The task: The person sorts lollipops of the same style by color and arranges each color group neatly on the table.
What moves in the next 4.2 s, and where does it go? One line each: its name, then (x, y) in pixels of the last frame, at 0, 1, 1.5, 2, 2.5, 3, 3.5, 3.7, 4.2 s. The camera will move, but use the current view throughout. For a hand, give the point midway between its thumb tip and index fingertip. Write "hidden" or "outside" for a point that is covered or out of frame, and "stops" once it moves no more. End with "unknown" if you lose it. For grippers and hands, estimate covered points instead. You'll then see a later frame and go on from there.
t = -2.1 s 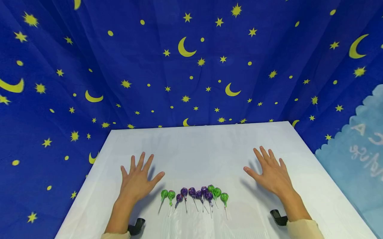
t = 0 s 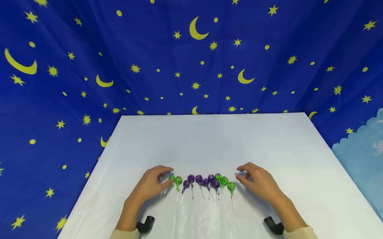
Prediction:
green lollipop: (231, 187) (230, 185) (230, 186) (231, 185) (233, 183) (230, 169) (225, 157) (222, 154) (217, 145)
right hand: (236, 175) (228, 185) (228, 186) (228, 186) (230, 184) (228, 170) (224, 158) (221, 154) (215, 145)

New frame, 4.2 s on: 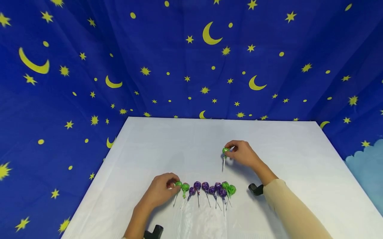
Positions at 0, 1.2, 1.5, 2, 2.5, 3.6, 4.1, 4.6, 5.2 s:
green lollipop: (225, 151) (220, 139) (217, 137) stops
right hand: (223, 151) (218, 139) (216, 136) (214, 135) (213, 134) (214, 134) (215, 134) (217, 137) (220, 146)

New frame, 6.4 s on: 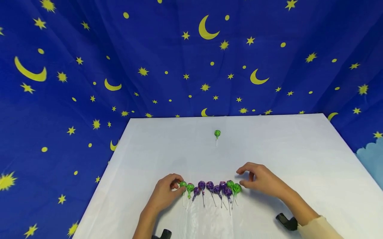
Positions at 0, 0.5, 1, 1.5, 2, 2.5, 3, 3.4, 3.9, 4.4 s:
green lollipop: (183, 185) (183, 185) (183, 184) (183, 185) (183, 185) (182, 185) (182, 183) (181, 179) (182, 172) (186, 169)
left hand: (183, 186) (183, 186) (183, 186) (183, 186) (183, 186) (183, 185) (183, 184) (182, 180) (182, 173) (186, 170)
right hand: (237, 178) (236, 188) stops

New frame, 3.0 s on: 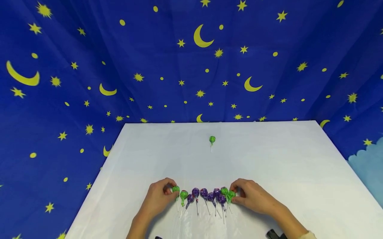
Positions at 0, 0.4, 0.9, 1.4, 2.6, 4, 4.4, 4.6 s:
green lollipop: (176, 190) (175, 185) (175, 178) (180, 175) (188, 163) (192, 157) stops
left hand: (176, 191) (175, 186) (176, 179) (180, 176) (188, 163) (193, 156) stops

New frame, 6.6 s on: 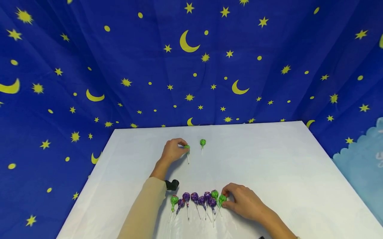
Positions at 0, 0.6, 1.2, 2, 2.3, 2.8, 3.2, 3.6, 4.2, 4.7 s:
green lollipop: (187, 148) (192, 145) (194, 142) stops
left hand: (187, 147) (191, 144) (193, 142) (196, 141) (196, 141) (195, 141) (189, 138) (187, 141) (186, 150) (186, 155)

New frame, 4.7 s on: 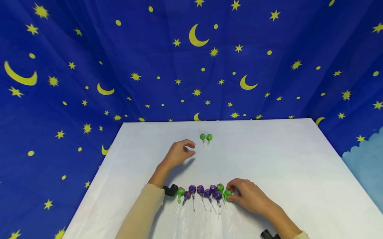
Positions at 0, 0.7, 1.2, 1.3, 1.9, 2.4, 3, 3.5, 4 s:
left hand: (193, 149) (191, 155) (185, 165) (183, 168) (180, 175) (181, 183) (182, 192) stops

